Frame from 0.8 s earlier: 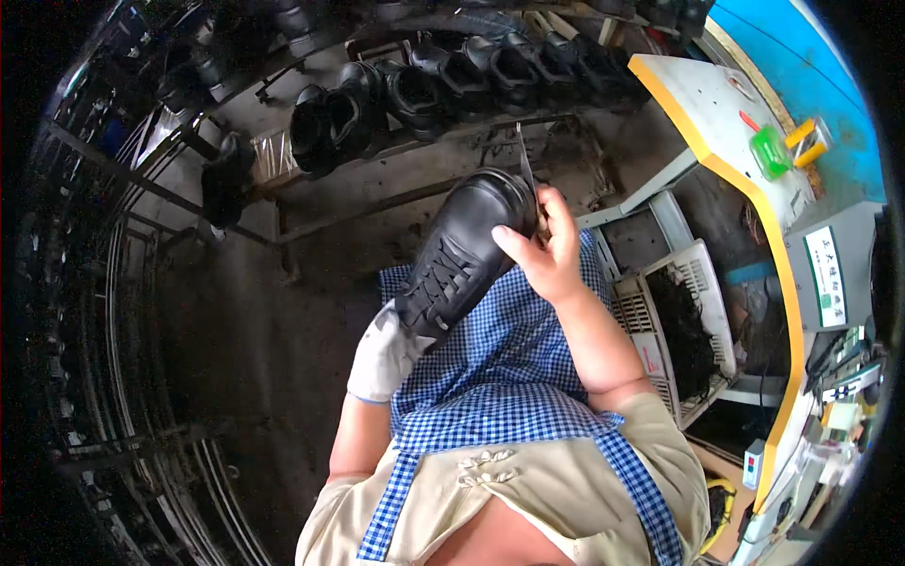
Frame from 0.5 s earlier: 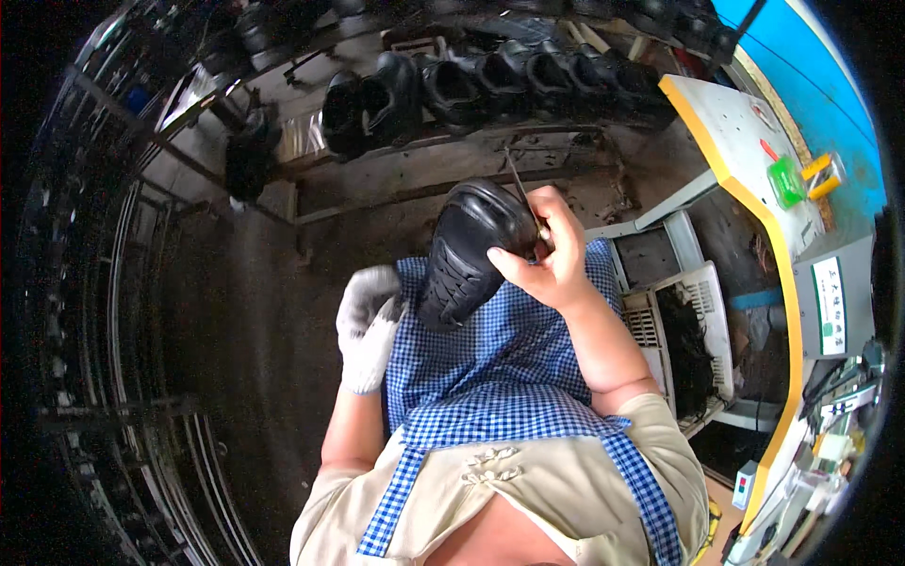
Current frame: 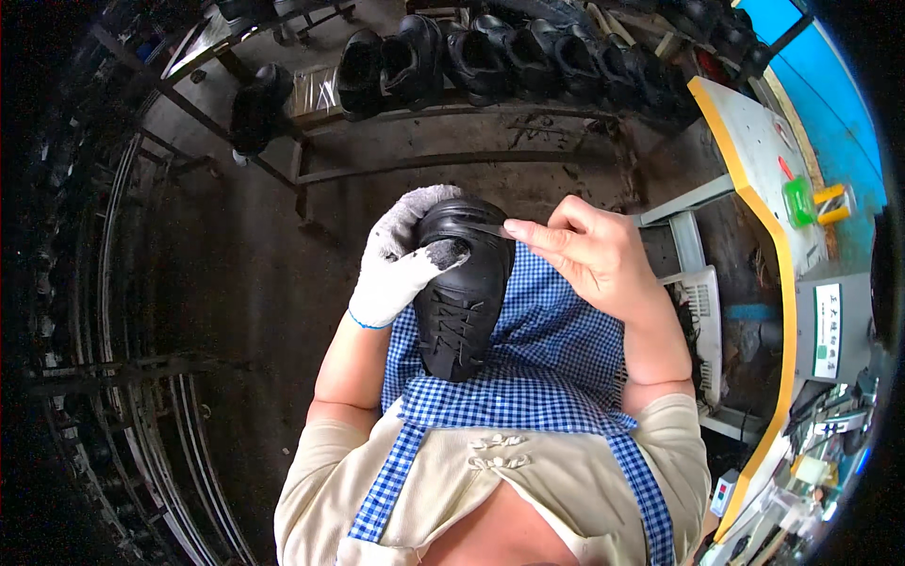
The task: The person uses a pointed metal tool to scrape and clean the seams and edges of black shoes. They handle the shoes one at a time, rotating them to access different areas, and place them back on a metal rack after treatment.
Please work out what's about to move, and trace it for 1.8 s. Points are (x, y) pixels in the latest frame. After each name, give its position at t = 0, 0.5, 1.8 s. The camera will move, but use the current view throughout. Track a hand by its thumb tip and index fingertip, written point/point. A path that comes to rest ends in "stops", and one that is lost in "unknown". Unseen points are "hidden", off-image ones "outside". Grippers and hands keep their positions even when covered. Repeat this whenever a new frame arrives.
black leather lace-up shoe: (464, 287) (469, 293) (451, 214)
pointed metal scraping tool: (498, 231) (522, 229) (559, 108)
left hand: (460, 253)/(452, 194) (470, 260)/(463, 203) (431, 335)/(367, 250)
right hand: (536, 248)/(513, 224) (567, 249)/(540, 228) (535, 124)/(531, 121)

